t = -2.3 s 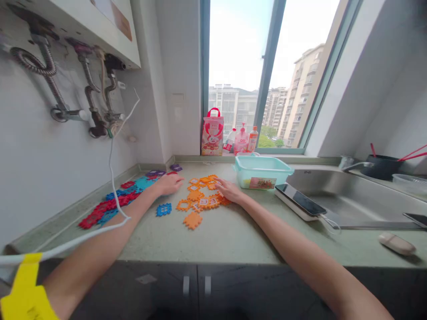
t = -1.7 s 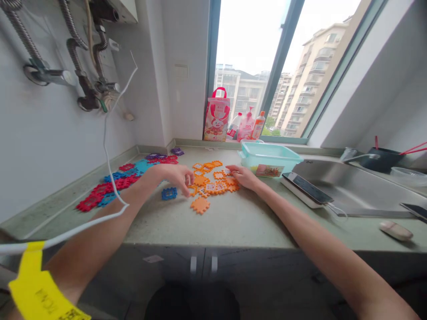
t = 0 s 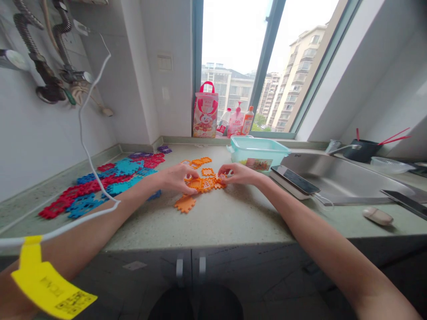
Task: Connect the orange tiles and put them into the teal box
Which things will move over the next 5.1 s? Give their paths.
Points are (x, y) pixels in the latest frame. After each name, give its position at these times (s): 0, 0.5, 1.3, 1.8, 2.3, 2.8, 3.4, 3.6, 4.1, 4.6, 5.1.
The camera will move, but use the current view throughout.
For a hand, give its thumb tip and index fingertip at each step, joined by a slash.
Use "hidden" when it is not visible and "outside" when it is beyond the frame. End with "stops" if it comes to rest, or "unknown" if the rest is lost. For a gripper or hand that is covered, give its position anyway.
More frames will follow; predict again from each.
stack of orange tiles: (194, 184) (190, 183) (187, 180) (188, 193) (184, 187) (185, 172) (187, 178) (185, 174) (189, 193) (182, 162) (186, 164)
stack of orange tiles with white print: (212, 182) (207, 182) (220, 179) (220, 180) (221, 181) (207, 179) (208, 181) (209, 168) (208, 169) (212, 160) (206, 153)
left hand: (197, 192)/(197, 183) (192, 193)/(185, 187) (188, 191)/(185, 183) (182, 213)/(195, 195) (182, 199)/(187, 187) (185, 183)/(185, 171) (188, 189)/(185, 180) (186, 188)/(181, 182) (184, 215)/(194, 194) (188, 171)/(183, 165) (189, 171)/(181, 171)
right hand: (220, 181)/(219, 177) (210, 187)/(205, 179) (223, 182)/(219, 175) (223, 188)/(219, 179) (226, 188)/(222, 180) (209, 185)/(207, 177) (209, 190)/(208, 180) (210, 173)/(212, 165) (206, 176)/(206, 167) (208, 165)/(210, 159) (204, 156)/(206, 151)

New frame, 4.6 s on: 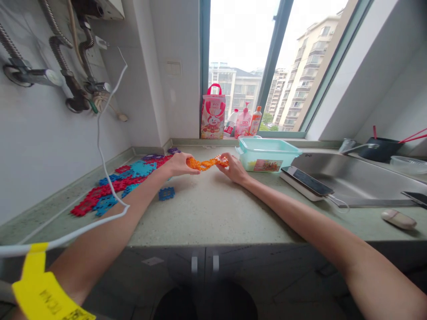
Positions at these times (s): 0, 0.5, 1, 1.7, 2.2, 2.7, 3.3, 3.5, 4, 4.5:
stack of orange tiles: (193, 164) (195, 166) (190, 166) (232, 142) (263, 142) hidden hidden hidden hidden hidden
stack of orange tiles with white print: (222, 162) (216, 155) (219, 160) (224, 173) hidden hidden (236, 155) (277, 125) hidden hidden
left hand: (199, 172)/(194, 167) (199, 172)/(191, 172) (195, 172)/(188, 170) (236, 150)/(231, 143) (263, 163)/(259, 158) (261, 137)/(253, 131) (208, 167)/(210, 159) (210, 169)/(206, 160) (211, 168)/(206, 160) (212, 170)/(209, 164)
right hand: (218, 166)/(220, 160) (213, 158)/(215, 152) (217, 163)/(219, 158) (221, 179)/(222, 171) unknown

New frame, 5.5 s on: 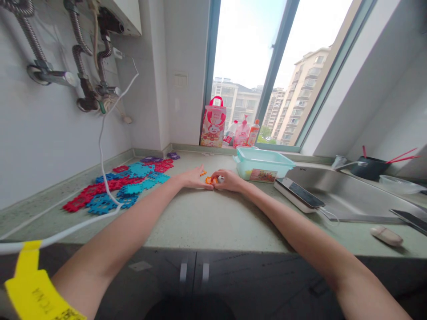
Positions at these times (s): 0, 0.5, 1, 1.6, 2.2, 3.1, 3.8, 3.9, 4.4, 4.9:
orange frame tile: (215, 179) (218, 164) (214, 175) (219, 177) (266, 136) hidden hidden hidden hidden hidden
orange frame tile: (209, 180) (209, 180) (207, 177) (215, 179) (268, 138) hidden hidden hidden hidden hidden
left hand: (212, 190)/(206, 165) (212, 191)/(207, 165) (215, 191)/(210, 172) (208, 171)/(204, 171) (199, 170)/(191, 167) (207, 172)/(199, 161) (188, 147)/(175, 155) (178, 154)/(162, 162) (152, 201)/(158, 188) (162, 212)/(171, 196)
right hand: (213, 185)/(211, 182) (217, 168)/(219, 165) (208, 180)/(210, 178) (216, 182)/(213, 179) (261, 144)/(264, 136) (206, 184)/(212, 167) (216, 182)/(219, 178) (219, 181)/(222, 181) (224, 182)/(221, 186) (218, 190)/(223, 198)

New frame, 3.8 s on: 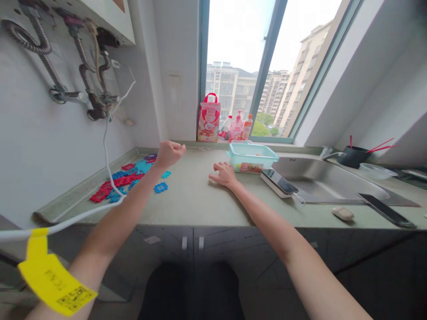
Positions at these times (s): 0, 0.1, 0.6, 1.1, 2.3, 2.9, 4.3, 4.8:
bunch of teal tiles: (151, 179) (151, 179) (151, 179) (151, 179) (165, 177) (177, 175) stops
solid teal tile: hidden hidden hidden hidden (142, 166) (148, 169) (169, 184) (169, 184)
solid teal tile: hidden hidden hidden hidden (136, 162) hidden (146, 168) (171, 177)
solid teal tile: hidden hidden hidden hidden hidden hidden (146, 173) (156, 184)
left hand: (184, 148)/(173, 156) (176, 155)/(163, 162) (157, 193)/(162, 182) (166, 201)/(172, 188) (150, 185)/(147, 184) (152, 173)/(144, 170) (152, 163)/(151, 160) (151, 166)/(148, 163)
right hand: (210, 176)/(214, 172) (213, 174)/(216, 175) (218, 176)/(216, 178) (212, 182)/(216, 189) (177, 189)/(169, 186) (192, 185)/(186, 179) (189, 193)/(182, 186) (189, 193)/(182, 183)

